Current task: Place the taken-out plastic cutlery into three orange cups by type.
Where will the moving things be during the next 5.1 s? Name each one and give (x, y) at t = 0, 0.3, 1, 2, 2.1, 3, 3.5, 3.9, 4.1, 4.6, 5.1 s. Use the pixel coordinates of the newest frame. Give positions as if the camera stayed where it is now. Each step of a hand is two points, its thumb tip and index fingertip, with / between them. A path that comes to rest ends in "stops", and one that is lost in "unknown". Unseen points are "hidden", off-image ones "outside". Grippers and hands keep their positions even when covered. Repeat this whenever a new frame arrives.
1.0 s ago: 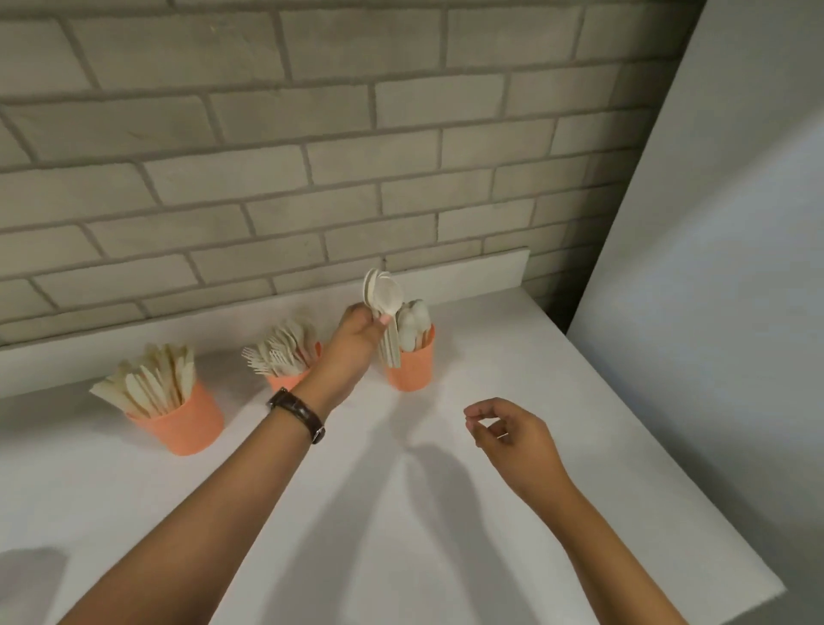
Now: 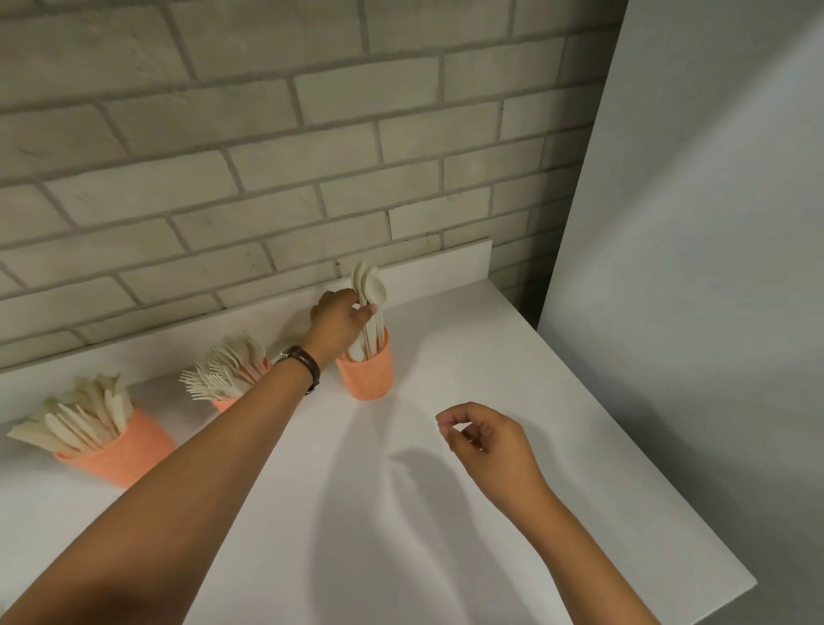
bunch of white plastic spoons: (368, 303) (369, 324) hidden hidden hidden hidden hidden hidden hidden hidden hidden
bunch of cream plastic knives: hidden hidden hidden outside outside outside outside outside outside (69, 418) hidden
left hand: (373, 303)/(361, 318) (377, 338)/(365, 340) (79, 612)/(96, 604) outside outside outside outside outside outside (62, 429)/(60, 410) outside
right hand: (447, 427)/(436, 425) (437, 426)/(428, 426) (218, 535)/(194, 542) outside outside outside outside outside outside (89, 619)/outside outside

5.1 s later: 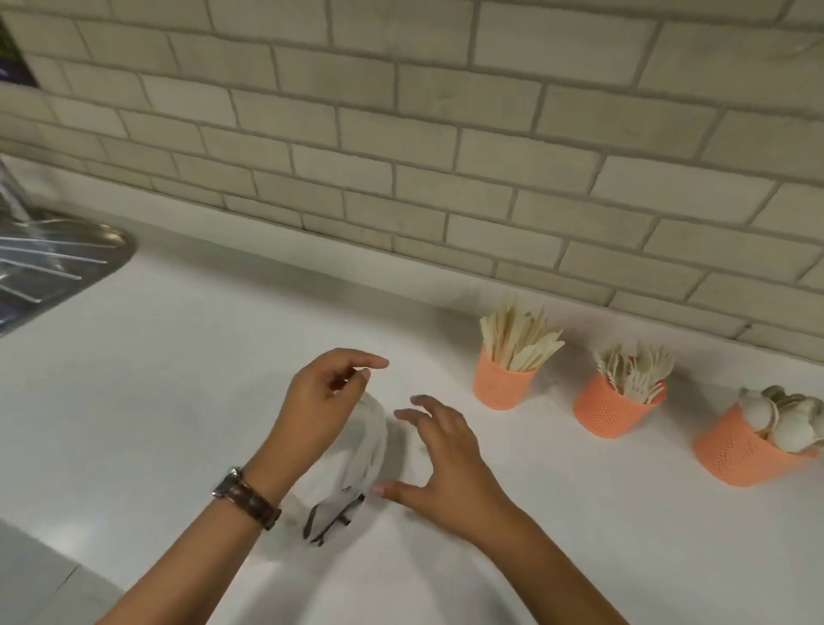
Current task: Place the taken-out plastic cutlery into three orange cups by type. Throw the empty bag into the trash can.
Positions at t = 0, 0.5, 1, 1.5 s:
translucent plastic bag with black print: (342, 474) (307, 486) outside outside
left hand: (363, 371)/(388, 363) (188, 436)/(210, 426) outside outside
right hand: (368, 489)/(389, 410) (256, 558)/(256, 466) outside outside

